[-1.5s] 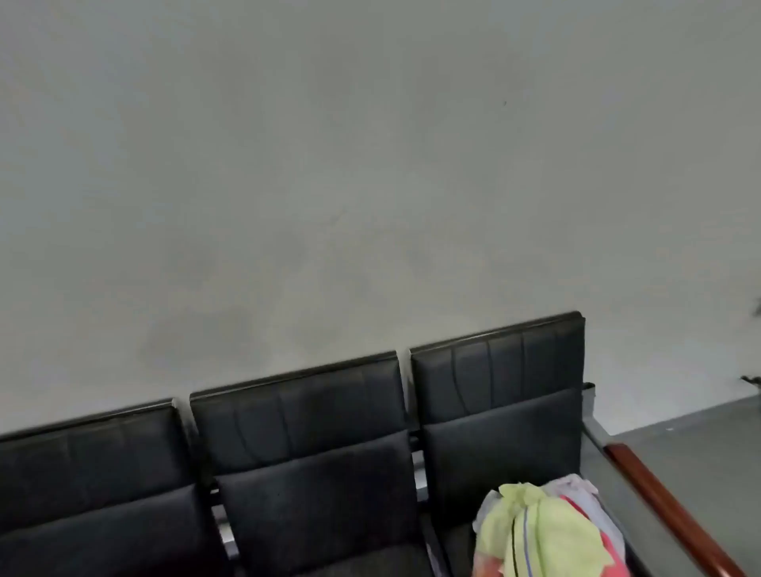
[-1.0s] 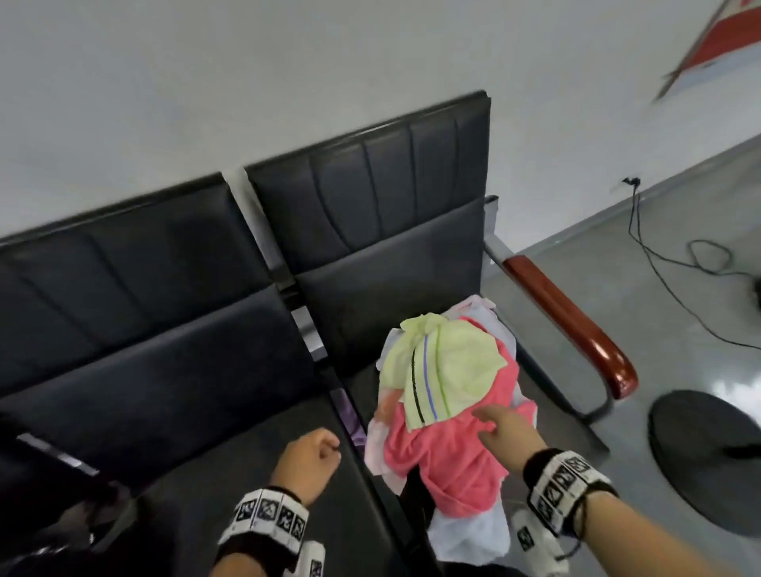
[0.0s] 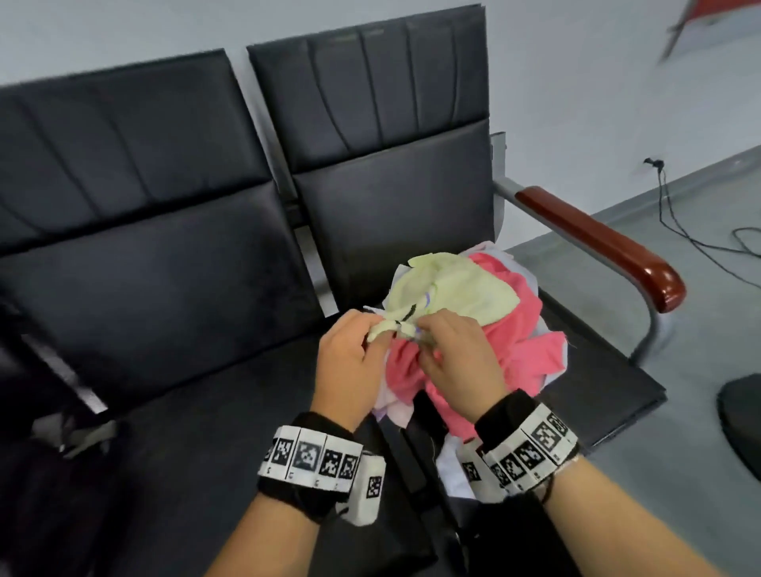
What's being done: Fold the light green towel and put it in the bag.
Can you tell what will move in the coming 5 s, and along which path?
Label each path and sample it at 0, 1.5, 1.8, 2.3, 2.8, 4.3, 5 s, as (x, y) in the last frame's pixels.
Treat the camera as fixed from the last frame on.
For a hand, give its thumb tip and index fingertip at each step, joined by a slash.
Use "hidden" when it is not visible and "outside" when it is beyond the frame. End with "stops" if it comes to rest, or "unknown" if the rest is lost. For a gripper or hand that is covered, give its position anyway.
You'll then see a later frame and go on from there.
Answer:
light green towel: (442, 295) outside outside outside outside outside outside
left hand: (382, 330)/(389, 332) outside outside outside outside outside outside
right hand: (423, 352)/(416, 338) (187, 529)/(185, 568) outside (252, 560)/(243, 575) (309, 482)/(301, 501) outside outside

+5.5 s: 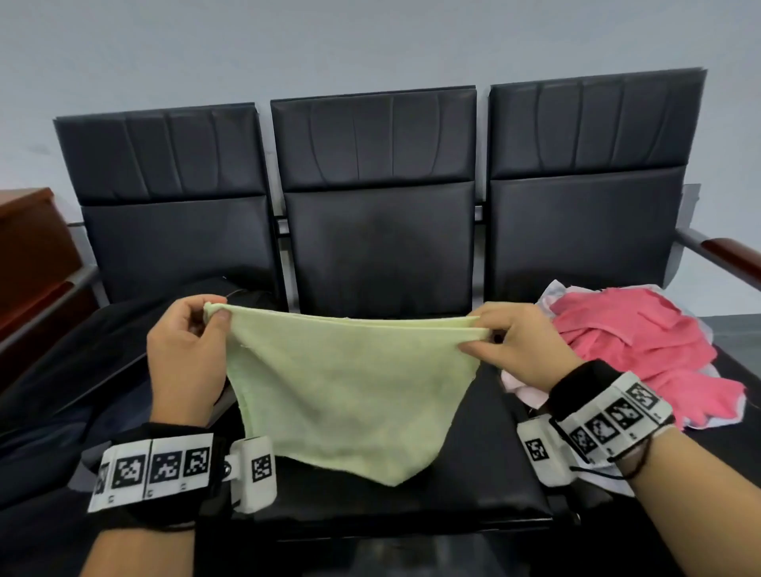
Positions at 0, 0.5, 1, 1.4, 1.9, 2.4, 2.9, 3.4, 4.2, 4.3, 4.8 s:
light green towel: (354, 390) (361, 360) (377, 385) (368, 274) (387, 424) (390, 415) (392, 415) (407, 420) (376, 426) stops
left hand: (219, 310)/(226, 304) (218, 302)/(225, 299) (250, 301)/(255, 300) (254, 272)/(257, 265) (285, 438)/(289, 434) (304, 388)/(309, 386) (313, 379)/(308, 367) (328, 443)/(330, 427) (346, 415)/(354, 420) (350, 418)/(349, 415) (338, 439)/(350, 410)
right hand: (463, 345)/(468, 347) (480, 301)/(479, 303) (477, 268)/(474, 270) (488, 245)/(483, 242) (486, 412)/(488, 419) (467, 372)/(469, 377) (457, 368)/(460, 366) (477, 404)/(485, 410) (367, 421)/(361, 397) (365, 424)/(363, 399) (392, 439)/(378, 422)

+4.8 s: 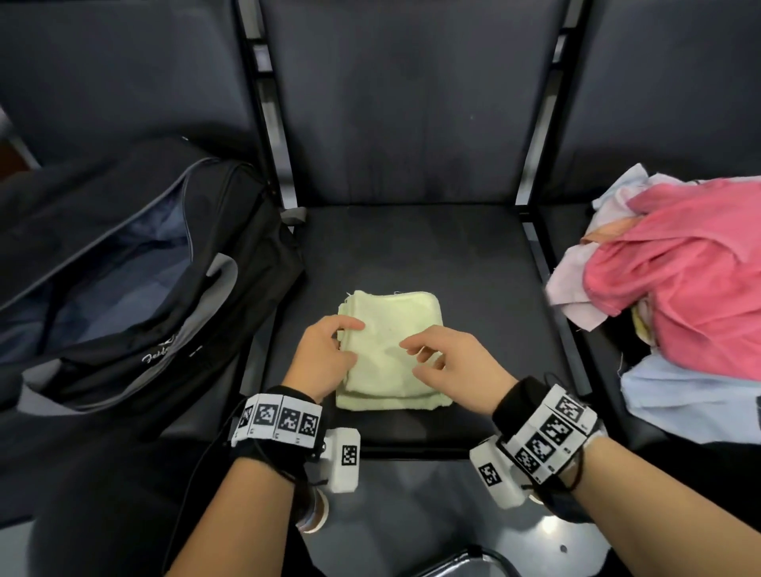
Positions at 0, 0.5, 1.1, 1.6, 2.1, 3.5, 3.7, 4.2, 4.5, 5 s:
light green towel: (390, 350) (390, 344) (392, 341) (408, 357) (409, 363) (139, 265) (168, 279) (196, 251) (226, 228) (207, 228)
left hand: (348, 360)/(363, 329) (371, 385)/(386, 367) (365, 370)/(379, 357) (368, 351)/(364, 349) (367, 349)/(357, 346) (118, 254)/(130, 254) (146, 274)/(156, 280) (198, 260)/(200, 259) (222, 237)/(226, 226) (202, 220)/(196, 217)
right hand: (417, 369)/(400, 348) (433, 397)/(405, 384) (424, 394)/(410, 366) (443, 338)/(445, 327) (433, 345)/(442, 341) (167, 181)/(163, 144) (189, 183)/(206, 170) (226, 148)/(200, 136) (227, 151)/(192, 135) (242, 177)/(222, 152)

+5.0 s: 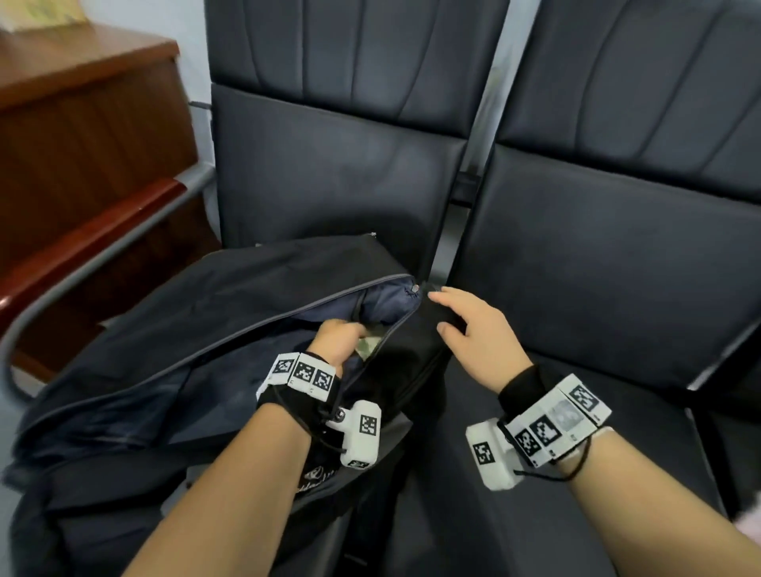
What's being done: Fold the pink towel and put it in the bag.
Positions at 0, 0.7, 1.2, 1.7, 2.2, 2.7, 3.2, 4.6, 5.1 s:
pink towel: outside outside outside outside outside outside (561, 561) outside outside
left hand: (365, 333)/(364, 332) outside outside outside outside outside outside outside (550, 539)/(543, 529)
right hand: (442, 326)/(429, 293) outside outside outside outside outside outside outside outside

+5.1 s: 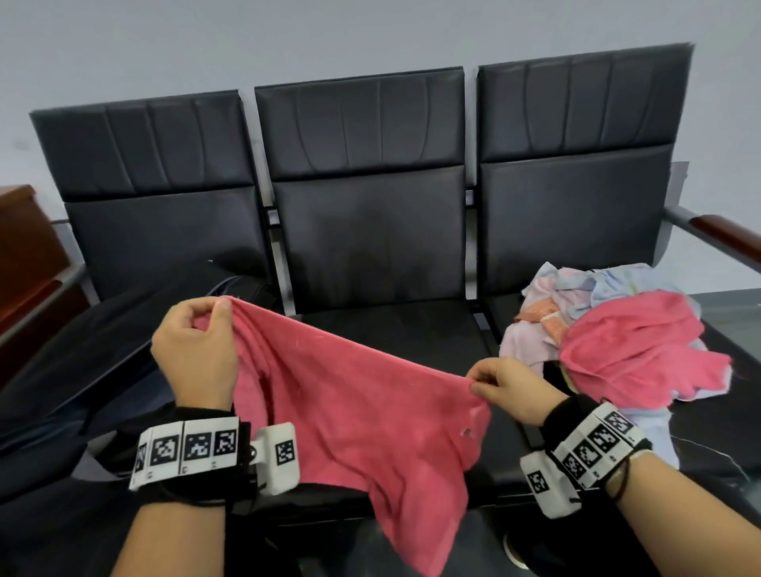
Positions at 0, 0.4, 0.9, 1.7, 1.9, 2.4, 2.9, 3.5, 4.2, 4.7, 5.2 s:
pink towel: (369, 416) (383, 420) (404, 425) (389, 449) (384, 440) (338, 405) (341, 371) (357, 367) (367, 315) (390, 439) (389, 425)
left hand: (217, 299)/(222, 302) (273, 286)/(277, 287) (373, 348)/(380, 331) (377, 364)/(384, 353) (355, 353)/(365, 342) (259, 305)/(267, 295) (196, 288)/(204, 270) (188, 290)/(208, 274) (237, 311)/(249, 302) (273, 425)/(285, 424) (293, 389)/(304, 382)
right hand: (471, 389)/(468, 392) (471, 335)/(460, 330) (405, 365)/(406, 364) (381, 359)/(382, 363) (394, 395)/(401, 397) (445, 421)/(449, 416) (465, 306)/(464, 308) (496, 252)/(492, 251) (497, 292)/(491, 291) (488, 387)/(484, 388) (464, 362)/(461, 360)

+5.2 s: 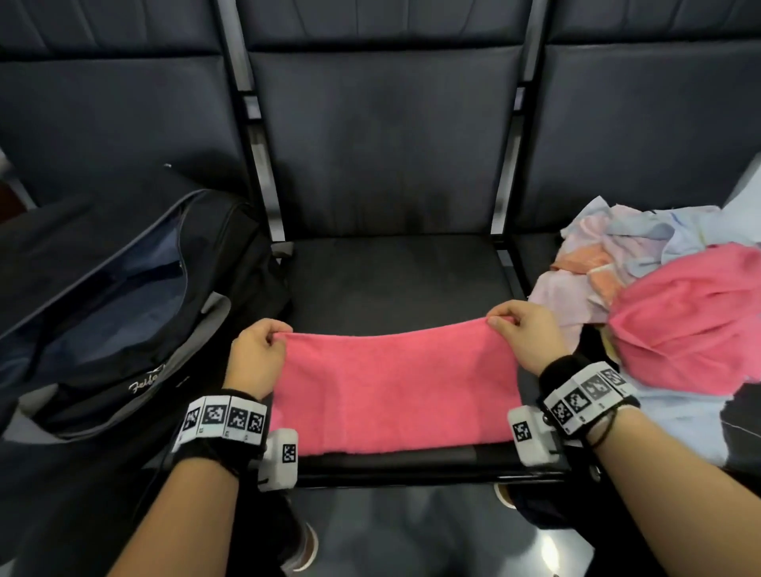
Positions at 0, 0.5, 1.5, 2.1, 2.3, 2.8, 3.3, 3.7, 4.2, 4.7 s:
pink towel: (395, 390) (400, 391) (376, 396) (371, 393) (374, 389) (372, 380) (378, 377) (400, 395) stops
left hand: (280, 341)/(294, 334) (285, 386)/(298, 386) (346, 398)/(339, 366) (305, 402)/(329, 380) (353, 404)/(367, 395) (350, 419)/(362, 404) (332, 414)/(338, 403) (348, 392)/(347, 392) (348, 386)/(337, 394) (365, 402)/(363, 343)
right hand: (491, 321)/(488, 320) (489, 372)/(496, 373) (391, 394)/(387, 362) (398, 441)/(380, 419) (416, 462)/(389, 435) (424, 417)/(400, 399) (429, 411)/(419, 395) (445, 381)/(445, 370) (434, 384)/(442, 381) (419, 381)/(428, 362)

